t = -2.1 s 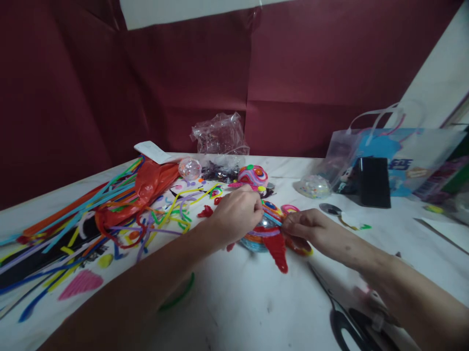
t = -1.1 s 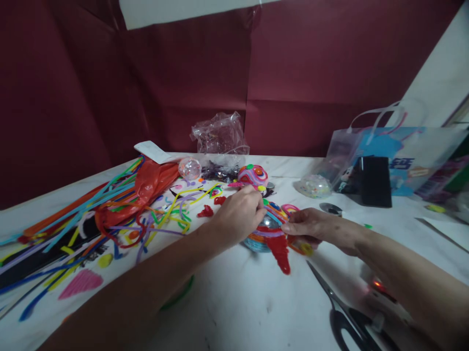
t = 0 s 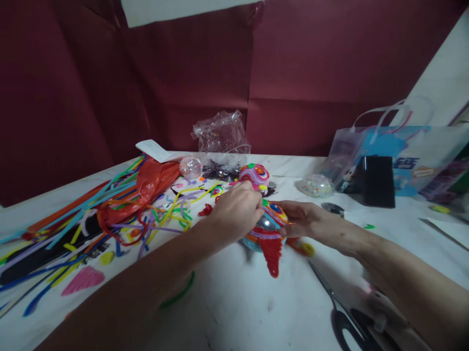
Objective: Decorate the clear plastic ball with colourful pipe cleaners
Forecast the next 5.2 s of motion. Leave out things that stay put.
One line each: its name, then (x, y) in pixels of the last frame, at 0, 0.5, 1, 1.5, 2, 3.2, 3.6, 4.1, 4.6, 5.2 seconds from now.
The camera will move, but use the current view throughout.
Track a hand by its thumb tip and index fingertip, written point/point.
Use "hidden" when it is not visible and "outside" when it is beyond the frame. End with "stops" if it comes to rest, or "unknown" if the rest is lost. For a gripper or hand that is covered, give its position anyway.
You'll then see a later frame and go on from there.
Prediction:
left hand: (260, 208)/(258, 212) (256, 210)/(256, 212) (255, 210)/(255, 217) (250, 211)/(256, 216) (249, 213)/(257, 213) (275, 249)/(265, 218) (284, 261)/(275, 218) (284, 271)/(277, 219) (283, 272)/(277, 219) (283, 267)/(277, 218)
right hand: (277, 234)/(262, 212) (276, 236)/(263, 213) (277, 238)/(265, 215) (277, 237)/(266, 215) (275, 238)/(265, 216) (274, 230)/(269, 214) (274, 230)/(269, 213) (277, 223)/(265, 214) (273, 227)/(267, 211) (271, 230)/(266, 214)

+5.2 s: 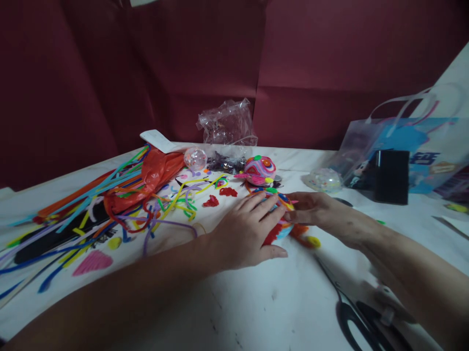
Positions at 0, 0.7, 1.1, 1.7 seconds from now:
left hand: (289, 258)/(284, 209) (286, 257)/(282, 209) (280, 250)/(276, 200) (279, 253)/(276, 195)

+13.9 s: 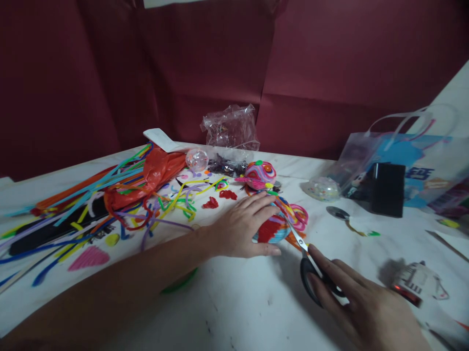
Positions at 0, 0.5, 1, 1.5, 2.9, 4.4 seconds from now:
left hand: (282, 258)/(281, 212) (282, 258)/(281, 212) (282, 258)/(282, 212) (283, 258)/(282, 212) (267, 216)/(275, 210) (262, 203)/(265, 210)

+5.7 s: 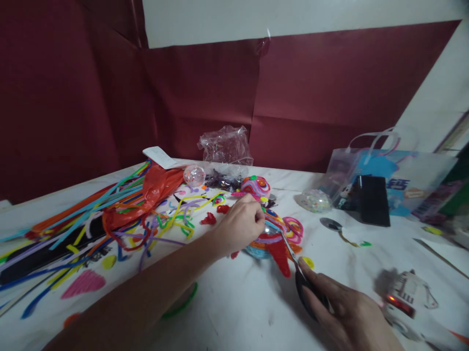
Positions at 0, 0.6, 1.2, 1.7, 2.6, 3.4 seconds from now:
left hand: (258, 218)/(261, 224) (257, 218)/(258, 220) (260, 221)/(262, 208) stops

